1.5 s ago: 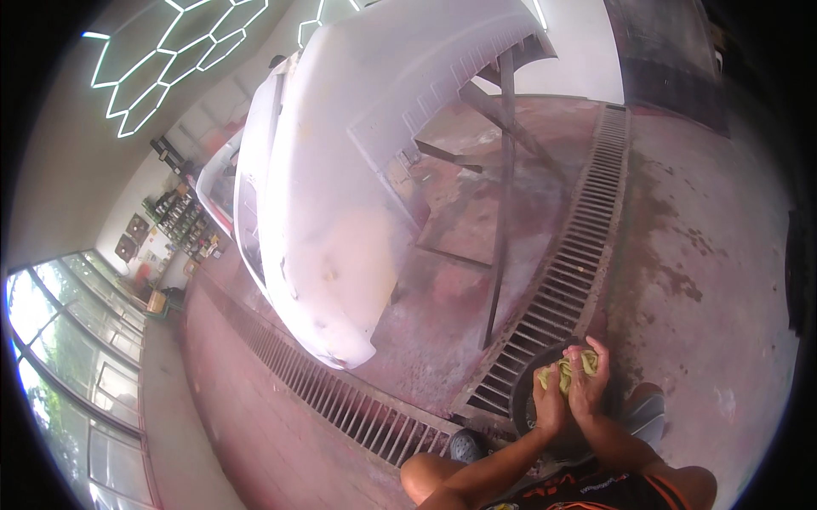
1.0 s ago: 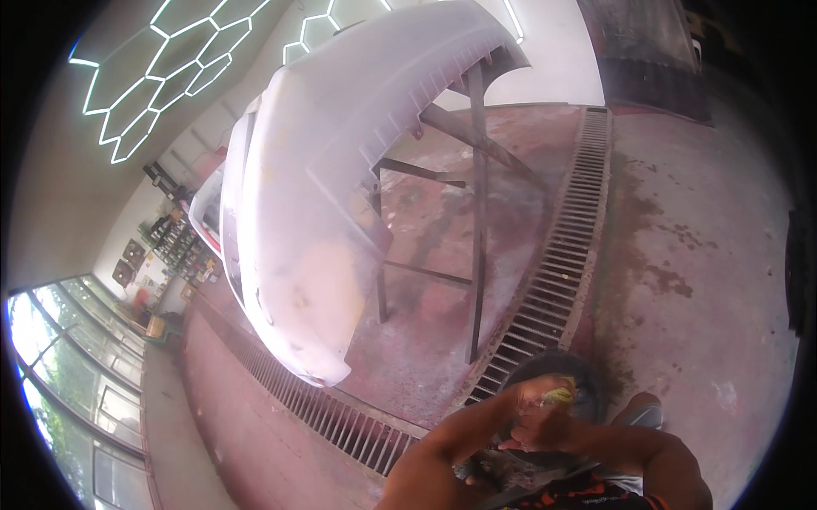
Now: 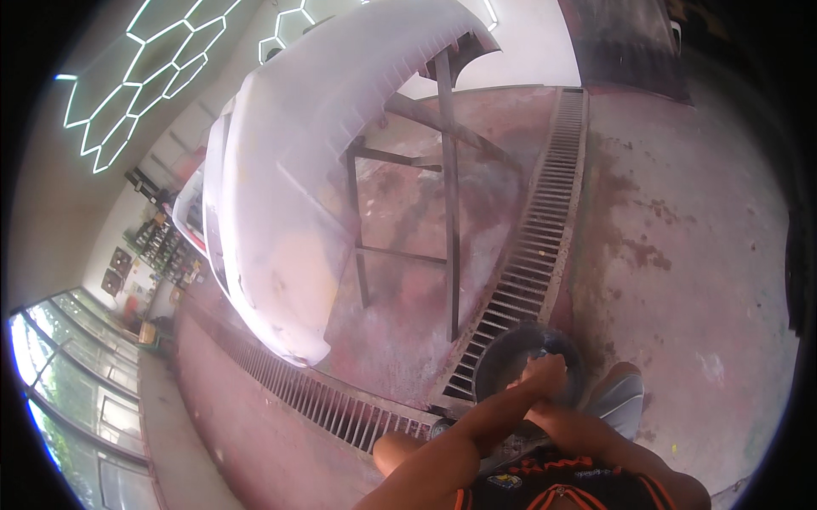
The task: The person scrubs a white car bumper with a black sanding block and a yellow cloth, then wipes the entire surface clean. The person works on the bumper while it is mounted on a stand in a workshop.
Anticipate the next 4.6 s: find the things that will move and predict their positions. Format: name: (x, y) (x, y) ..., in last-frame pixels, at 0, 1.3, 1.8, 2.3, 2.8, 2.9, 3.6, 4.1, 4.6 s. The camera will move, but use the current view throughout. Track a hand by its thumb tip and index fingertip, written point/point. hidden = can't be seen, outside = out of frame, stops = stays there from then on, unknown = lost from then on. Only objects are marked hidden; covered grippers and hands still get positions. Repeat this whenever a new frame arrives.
yellow cloth: hidden (444, 285) (438, 278) (440, 277) (489, 310) (471, 308) (357, 42) (283, 100) (349, 81)
left hand: (559, 377)/(555, 374) (436, 289)/(421, 280) (400, 278)/(396, 271) (435, 277)/(429, 263) (479, 220)/(483, 230) (447, 208)/(454, 223) (280, 378)/(324, 390) (288, 373)/(335, 379) (281, 369)/(333, 374)
right hand: (498, 421)/(508, 412) (483, 262)/(473, 245) (471, 202)/(468, 201) (437, 218)/(436, 212) (501, 318)/(494, 324) (491, 331)/(481, 342) (341, 37)/(357, 35) (269, 143)/(280, 128) (332, 67)/(346, 61)

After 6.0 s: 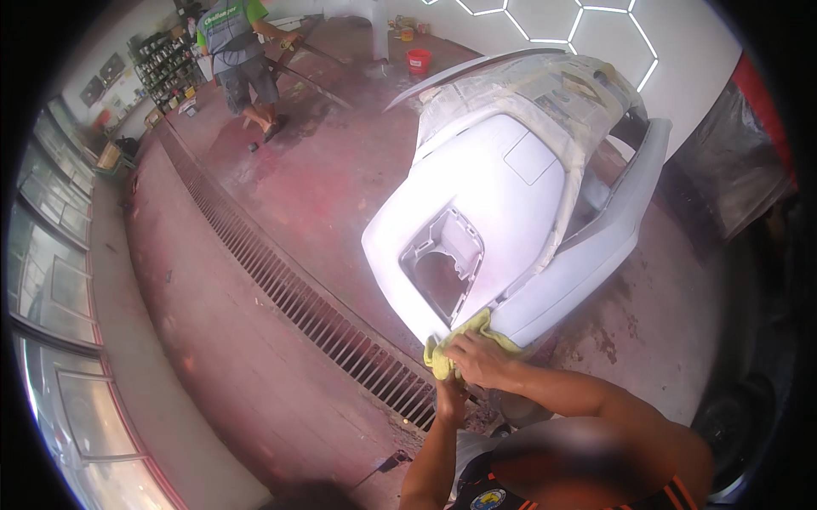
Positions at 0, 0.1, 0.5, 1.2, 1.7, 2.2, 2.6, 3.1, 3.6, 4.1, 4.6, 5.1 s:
yellow cloth: (460, 344) (450, 356) (446, 302) (461, 378) (434, 358) (408, 337) (463, 375) (610, 379) (602, 367) (577, 266) (528, 301) (498, 347)
left hand: (432, 367)/(455, 365) (431, 368)/(455, 365) (442, 366)/(453, 368) (426, 377)/(443, 373) (413, 366)/(419, 351) (401, 337)/(407, 330) (466, 372)/(459, 370) (613, 360)/(599, 361) (592, 421)/(586, 409) (394, 424)/(391, 419) (418, 412)/(414, 408) (468, 380)/(461, 369)
right hand: (460, 360)/(450, 351) (463, 343)/(450, 334) (458, 345)/(455, 322) (500, 395)/(497, 387) (502, 394)/(490, 385) (556, 416)/(553, 412) (571, 405)/(567, 400) (599, 379)/(589, 378) (623, 357)/(604, 344) (565, 269)/(582, 258) (534, 295)/(530, 287) (504, 324)/(505, 317)

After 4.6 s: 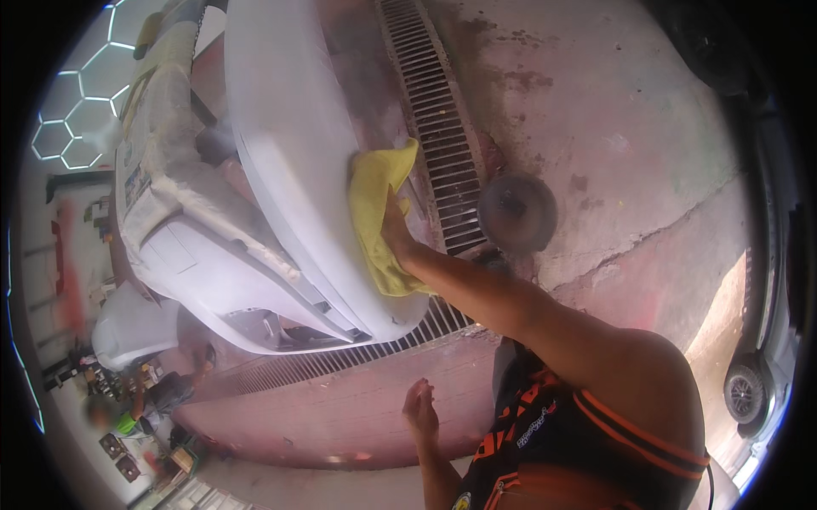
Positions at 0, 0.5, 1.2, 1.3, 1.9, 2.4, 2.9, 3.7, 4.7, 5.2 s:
yellow cloth: (377, 217) (408, 278) (418, 317) (407, 323) (353, 344) (386, 393) (392, 306) (378, 322) (358, 265) (290, 131)
left hand: (426, 385)/(425, 379) (404, 357)/(397, 347) (385, 416)/(384, 408) (385, 422)/(385, 414) (378, 411)/(373, 400) (360, 399)/(378, 376) (408, 313)/(381, 309) (387, 320)/(370, 319) (356, 256)/(316, 237) (254, 101)/(246, 74)
right hand: (368, 213)/(366, 199) (382, 266)/(385, 245) (389, 321)/(397, 300) (410, 306)/(402, 294) (364, 333)/(356, 324) (371, 400)/(363, 388) (501, 336)/(496, 323) (503, 314)/(499, 306) (516, 266)/(510, 262) (529, 256)/(523, 250)

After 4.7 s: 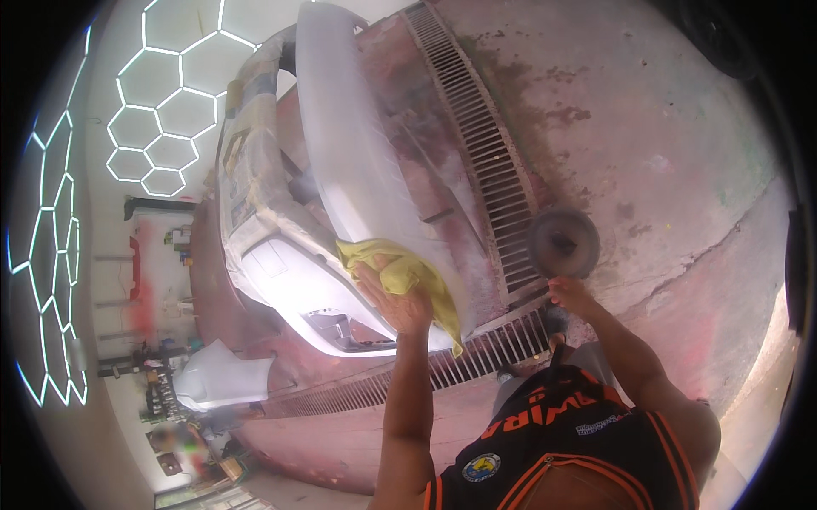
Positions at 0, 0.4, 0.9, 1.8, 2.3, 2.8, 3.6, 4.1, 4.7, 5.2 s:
yellow cloth: (406, 277) (357, 181) (289, 92) (440, 440) (410, 487) (420, 497) (432, 474) (433, 465) (423, 470) (411, 469)
left hand: (406, 271)/(376, 254) (330, 160)/(322, 141) (219, 86)/(251, 75) (434, 448)/(430, 433) (377, 496)/(375, 471) outside/(393, 508) (400, 492)/(405, 491) (407, 474)/(409, 469) (419, 492)/(407, 494) (395, 466)/(396, 452)
right hand: (552, 289)/(549, 286) (564, 279)/(559, 275) (567, 255)/(565, 234) (440, 461)/(428, 446) (433, 483)/(435, 470) (456, 487)/(445, 472) (483, 431)/(478, 422) (433, 439)/(432, 431) (436, 458)/(427, 440) (406, 478)/(394, 468)

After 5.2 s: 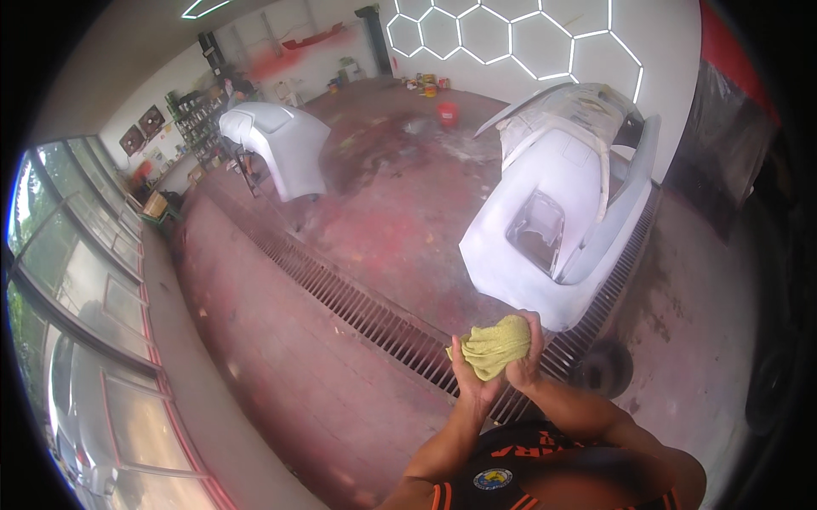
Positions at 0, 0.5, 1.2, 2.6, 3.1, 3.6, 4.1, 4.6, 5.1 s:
yellow cloth: (495, 346) (518, 379) (483, 358) (473, 344) (451, 352) (429, 359) (463, 365) (478, 368) (536, 348)
left hand: (459, 335)/(484, 324) (527, 374)/(514, 367) (493, 358)/(489, 359) (476, 351)/(464, 346) (456, 344)/(449, 343) (424, 334)/(428, 348) (460, 360)/(453, 352) (419, 343)/(417, 336) (427, 331)/(464, 315)
right hand: (505, 341)/(512, 320) (526, 334)/(500, 348) (523, 371)/(512, 357) (419, 374)/(420, 372) (426, 406)/(431, 404) (427, 400)/(439, 397) (472, 378)/(471, 350) (531, 373)/(531, 393) (635, 348)/(607, 345)

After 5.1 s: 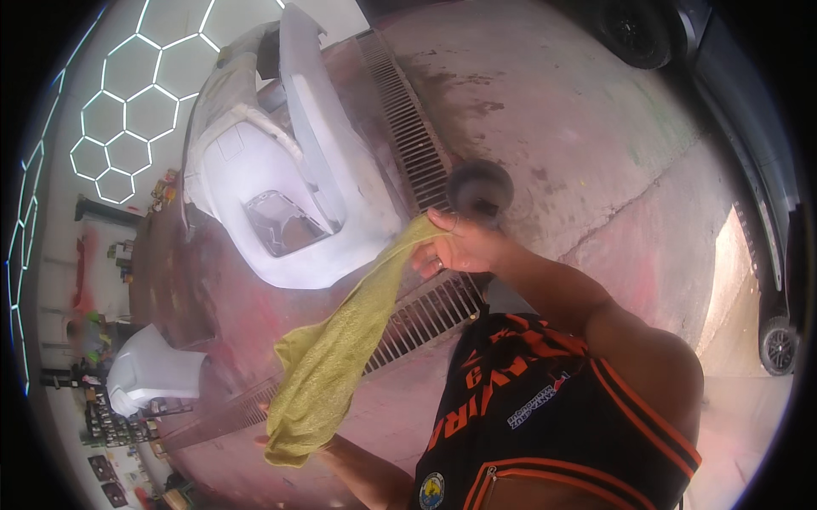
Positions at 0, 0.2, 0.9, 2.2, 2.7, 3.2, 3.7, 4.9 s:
yellow cloth: (334, 357) (384, 319) (341, 330) (330, 178) (316, 130) (289, 47) (336, 57) (370, 221)
left hand: (274, 441)/(276, 401) (370, 344)/(373, 311) (375, 285)/(336, 265) (401, 330)/(394, 334) (403, 329)/(397, 336) (439, 377)/(437, 384) (461, 363)/(458, 367) (491, 363)/(493, 365)
right hand: (424, 215)/(401, 245) (328, 249)/(326, 252) (401, 301)/(387, 283) (339, 236)/(334, 221) (301, 145)/(291, 127) (273, 49)/(269, 54) (301, 46)/(297, 45) (397, 231)/(379, 249)

